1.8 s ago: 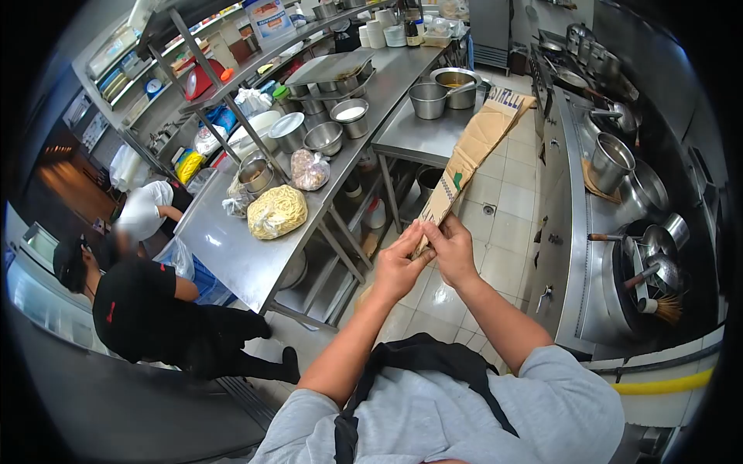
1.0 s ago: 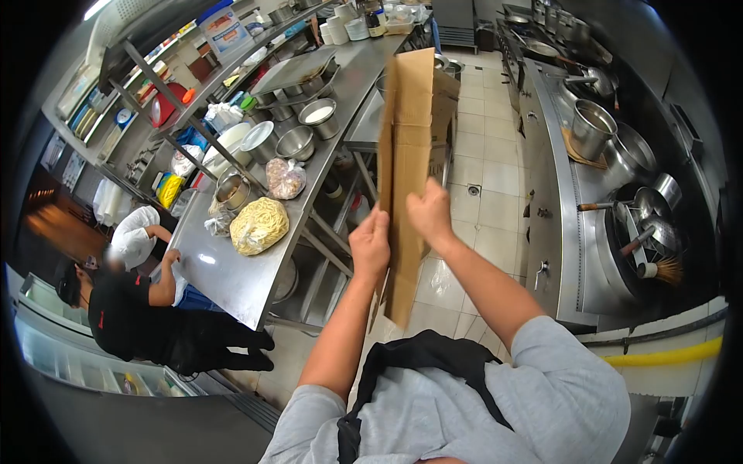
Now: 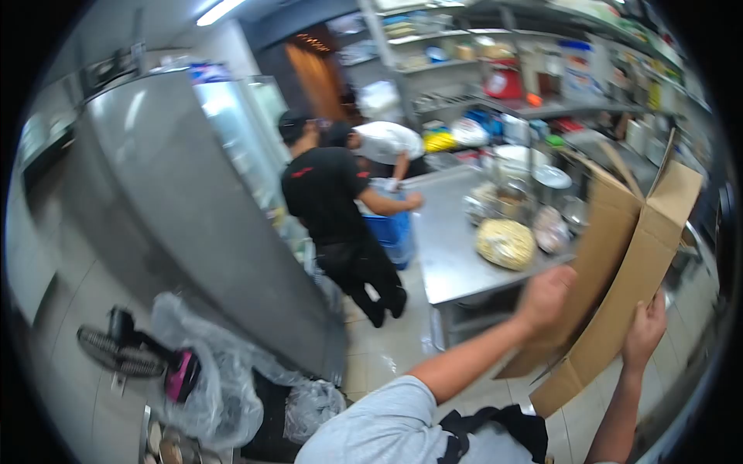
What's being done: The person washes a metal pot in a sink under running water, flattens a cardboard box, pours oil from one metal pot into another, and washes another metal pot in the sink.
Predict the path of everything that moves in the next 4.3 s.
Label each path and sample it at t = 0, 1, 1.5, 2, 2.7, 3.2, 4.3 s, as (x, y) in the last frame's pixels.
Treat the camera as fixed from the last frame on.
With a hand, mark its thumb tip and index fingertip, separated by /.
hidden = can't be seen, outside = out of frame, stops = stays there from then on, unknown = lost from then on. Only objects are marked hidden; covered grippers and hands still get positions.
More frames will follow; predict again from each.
printed brown cardboard box: (615, 273) (513, 258) (526, 247) (492, 235) (580, 275) (669, 360) hidden
left hand: (568, 275)/(569, 275) (487, 295)/(497, 288) (483, 302)/(491, 282) (437, 295)/(446, 282) (551, 315)/(555, 304) (664, 350)/(665, 349) (714, 212)/(712, 212)
right hand: (642, 300)/(646, 276) (587, 352)/(589, 333) (591, 330)/(580, 325) (606, 316)/(613, 297) (592, 369)/(629, 344) (631, 391)/(652, 385) unknown

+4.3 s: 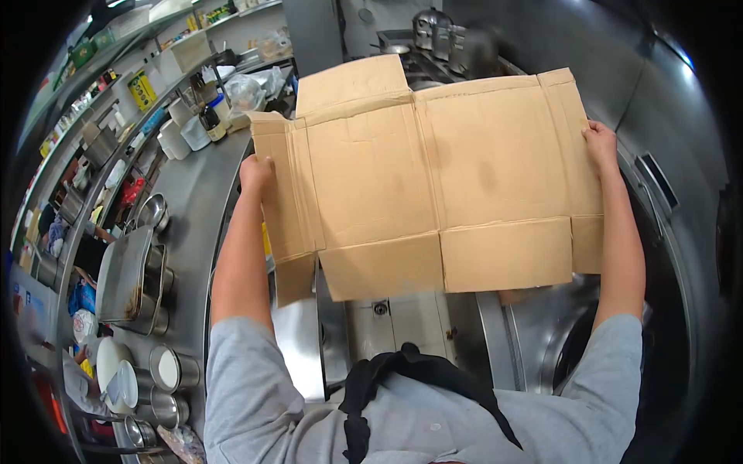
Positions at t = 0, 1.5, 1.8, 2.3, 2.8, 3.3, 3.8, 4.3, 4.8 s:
printed brown cardboard box: (430, 180) (388, 157) (384, 211) (400, 228) (387, 224) (375, 222) stops
left hand: (269, 158)/(267, 159) (255, 115)/(251, 116) (248, 164)/(239, 170) (260, 187)/(251, 192) (269, 187)/(257, 193) (226, 191)/(219, 192) (238, 172)/(230, 170) (242, 198)/(229, 198) (221, 267)/(204, 272)
right hand: (586, 127)/(583, 122) (372, 89)/(371, 89) (399, 161)/(399, 161) (408, 187)/(407, 187) (377, 211)/(375, 210) (419, 231)/(422, 230) (422, 217)/(424, 215) (395, 218)/(397, 217) (381, 228)/(382, 229)

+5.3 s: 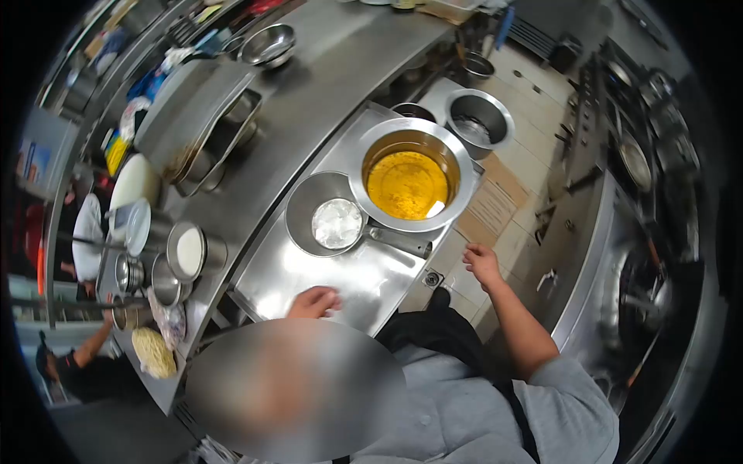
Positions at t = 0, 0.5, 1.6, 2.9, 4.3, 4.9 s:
wide-rimmed metal pot: (410, 176) (410, 176) (521, 253) outside (594, 451) outside
left hand: (332, 294)/(336, 292) (372, 251)/(385, 269) (460, 244)/(463, 224) (567, 448)/(559, 450) (568, 439)/(561, 444) (563, 440)/(558, 440)
right hand: (465, 250)/(466, 247) (446, 290)/(451, 282) (564, 295)/(566, 282) outside (624, 451)/(622, 450) outside

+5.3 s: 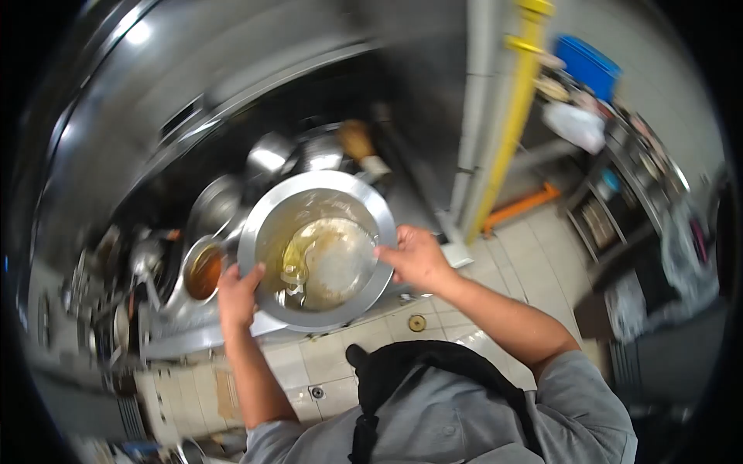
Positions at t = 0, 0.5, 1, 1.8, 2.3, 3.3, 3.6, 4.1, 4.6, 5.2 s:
wide-rimmed metal pot: (318, 251) (568, 241) (530, 105) (502, 138) (502, 116) (496, 146) stops
blue-green scrub sponge: hidden hidden hidden (445, 72) (461, 91) (487, 127) (498, 124) hidden hidden (495, 159)
chrome faucet handle: hidden hidden (506, 72) (485, 72) (477, 76) stops
left hand: (261, 265)/(262, 264) (520, 255)/(519, 255) (514, 125)/(510, 124) (488, 150)/(478, 157) (433, 91)/(428, 89) (480, 146)/(475, 146) (475, 147)/(470, 146) (480, 143)/(475, 144) (481, 139)/(476, 141) (480, 147)/(473, 146)
right hand: (377, 249)/(389, 252) (596, 231)/(599, 240) (577, 141)/(576, 143) (491, 77)/(488, 78) (489, 90)/(486, 94) (486, 130)/(486, 130) (507, 135)/(506, 135) (482, 166)/(481, 167) (484, 168)/(483, 169) (489, 159)/(486, 158)

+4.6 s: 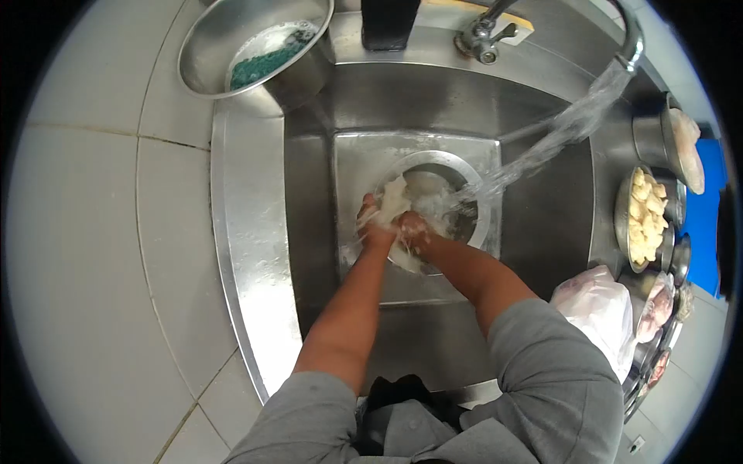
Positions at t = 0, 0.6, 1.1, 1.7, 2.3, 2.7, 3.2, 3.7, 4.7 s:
wide-rimmed metal pot: (432, 212) (430, 221) (435, 221) (394, 198) (388, 177) (444, 264) (414, 299) (403, 223) (438, 218)
blue-green scrub sponge: hidden (426, 220) (417, 202) (383, 138) outside (441, 186) (449, 208) (486, 263) hidden
left hand: (394, 207)/(385, 196) (383, 219)/(376, 202) (390, 212)/(378, 202) (398, 246)/(363, 221) (409, 213)/(404, 213) (414, 240)/(403, 250) (366, 287)/(361, 283) (389, 226)/(383, 226) (390, 213)/(377, 205)
right hand: (396, 222)/(396, 219) (417, 211)/(415, 201) (430, 235)/(436, 223) (370, 147)/(400, 137) outside (435, 205)/(443, 198) (458, 221)/(458, 203) (474, 265)/(486, 254) (412, 236)/(417, 229)

